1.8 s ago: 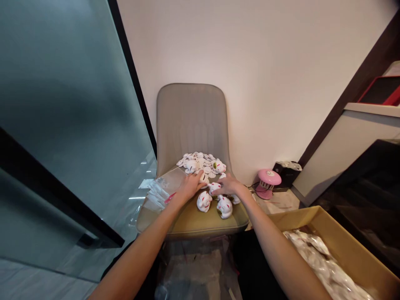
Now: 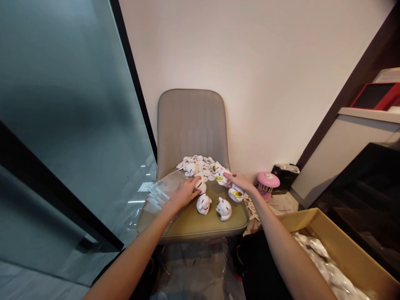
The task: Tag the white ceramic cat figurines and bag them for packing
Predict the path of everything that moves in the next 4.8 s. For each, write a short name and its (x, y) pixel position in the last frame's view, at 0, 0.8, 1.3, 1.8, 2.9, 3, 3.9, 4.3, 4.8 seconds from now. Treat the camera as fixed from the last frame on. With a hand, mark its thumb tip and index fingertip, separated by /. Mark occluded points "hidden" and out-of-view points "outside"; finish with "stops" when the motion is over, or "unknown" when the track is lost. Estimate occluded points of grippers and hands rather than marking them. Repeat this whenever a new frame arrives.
white ceramic cat figurine: (222, 179) (214, 189) (215, 189) (215, 190) (215, 190) (215, 189) (214, 193) stops
left hand: (200, 191)/(201, 179) (203, 193)/(205, 181) (202, 191)/(208, 186) (210, 198)/(208, 191) (212, 200)/(210, 188) (212, 199)/(210, 187) (208, 185)/(206, 182) (198, 173)/(199, 179) (192, 171)/(193, 176)
right hand: (223, 174)/(226, 181) (212, 195)/(219, 189) (213, 194)/(219, 188) (213, 195)/(219, 190) (211, 192)/(219, 189) (212, 193)/(219, 189) (220, 185)/(222, 177) (227, 170)/(227, 167) (220, 172)/(221, 167)

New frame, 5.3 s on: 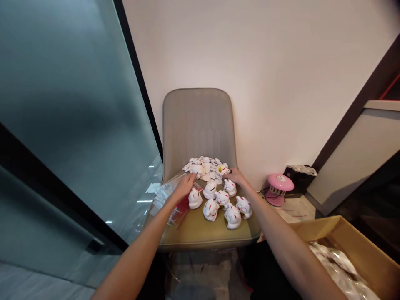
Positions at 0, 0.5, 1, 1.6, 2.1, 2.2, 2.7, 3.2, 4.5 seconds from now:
white ceramic cat figurine: (223, 170) (223, 170) (223, 170) (225, 171) (209, 170) (197, 174) (192, 188) (198, 191) (193, 186)
left hand: (195, 174)/(197, 179) (191, 176)/(192, 182) (186, 178)/(186, 184) (186, 180)/(187, 183) (199, 184)/(189, 168) (201, 186)/(189, 168) (200, 193)/(193, 177) (204, 197)/(202, 180) (183, 180)/(189, 176)
right hand: (223, 175)/(226, 172) (225, 179)/(224, 172) (229, 175)/(228, 171) (230, 170)/(229, 171) (217, 170)/(216, 170) (210, 177)/(208, 176) (210, 180)/(209, 182) (207, 187)/(206, 182) (206, 184)/(203, 189)

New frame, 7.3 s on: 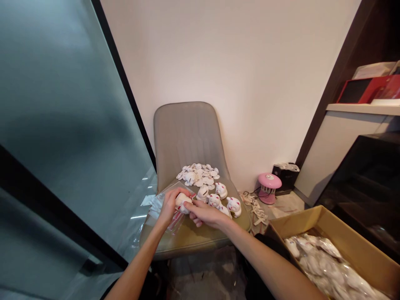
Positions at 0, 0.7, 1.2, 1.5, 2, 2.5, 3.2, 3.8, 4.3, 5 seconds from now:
white ceramic cat figurine: (183, 203) (184, 206) (185, 206) (192, 188) (191, 194) (195, 196) (193, 195) (196, 192) stops
round white sticker tag: hidden hidden hidden hidden (206, 189) (198, 194) (193, 195) (196, 191) stops
left hand: (182, 191)/(188, 197) (185, 192)/(189, 202) (183, 189)/(189, 201) (188, 192)/(190, 182) (198, 199)/(193, 183) (198, 199)/(197, 187) (197, 196)/(194, 187) (195, 196)/(196, 184) (194, 192)/(197, 185) (191, 193)/(189, 189)

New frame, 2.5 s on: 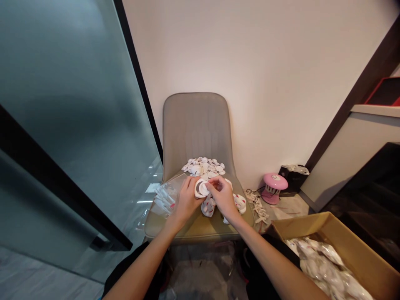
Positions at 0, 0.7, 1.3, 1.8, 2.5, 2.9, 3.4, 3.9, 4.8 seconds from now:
white ceramic cat figurine: (201, 189) (199, 188) (202, 186) (203, 188) (203, 186) (206, 184) (207, 185) stops
left hand: (204, 192)/(203, 181) (203, 190)/(200, 180) (201, 190)/(203, 178) (200, 186)/(203, 179) (198, 186)/(195, 182) (199, 187)/(196, 181) (202, 189)/(198, 182) (202, 188)/(199, 182) (204, 189)/(204, 185)
right hand: (207, 183)/(209, 184) (205, 185)/(207, 182) (206, 182)/(202, 181) (205, 184)/(203, 180) (209, 180)/(205, 178) (208, 183)/(211, 178) (212, 183)/(210, 178) (209, 186)/(208, 180) (213, 174)/(207, 181)

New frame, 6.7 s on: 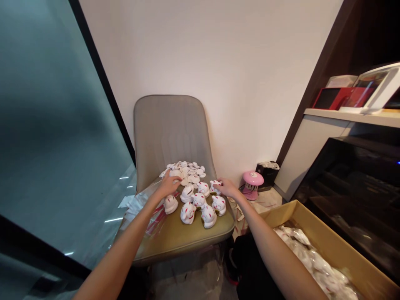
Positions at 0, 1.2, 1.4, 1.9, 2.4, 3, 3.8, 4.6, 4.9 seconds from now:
white ceramic cat figurine: (175, 175) (171, 178) (166, 178) (169, 184) (171, 186) (179, 191) (173, 195) (178, 197) (180, 197)
round white sticker tag: hidden hidden hidden hidden hidden (187, 187) (186, 188) (182, 194) (181, 195)
left hand: (178, 182)/(182, 180) (171, 176)/(176, 174) (165, 177)/(169, 175) (171, 188)/(170, 180) (173, 193)/(175, 188) (181, 200)/(184, 196) (180, 199)/(170, 184) (186, 203)/(183, 185) (187, 204)/(184, 186)
right hand: (214, 185)/(215, 183) (204, 173)/(204, 174) (200, 175)/(200, 178) (196, 179)/(198, 181) (197, 170)/(197, 172) (188, 184)/(189, 183) (185, 187)/(185, 188) (186, 191)/(185, 188) (186, 191)/(185, 190)

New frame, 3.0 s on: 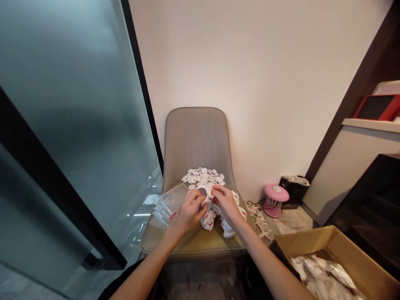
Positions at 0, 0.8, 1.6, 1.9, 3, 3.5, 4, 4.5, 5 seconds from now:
round white sticker tag: (209, 192) (209, 193) (205, 198) stops
left hand: (204, 204)/(207, 200) (203, 203)/(195, 187) (208, 208)/(206, 190) (209, 209)/(207, 191) (208, 208)/(206, 190) (208, 209)/(206, 190) (209, 208)/(207, 190) (206, 207)/(206, 189) (206, 207)/(205, 188)
right hand: (211, 189)/(211, 188) (208, 192)/(208, 193) (209, 196)/(208, 193) (209, 195)/(208, 195) (210, 192)/(209, 194) (209, 193)/(208, 194) (210, 193)/(209, 194) (206, 198)/(206, 199) (206, 198)/(206, 199)

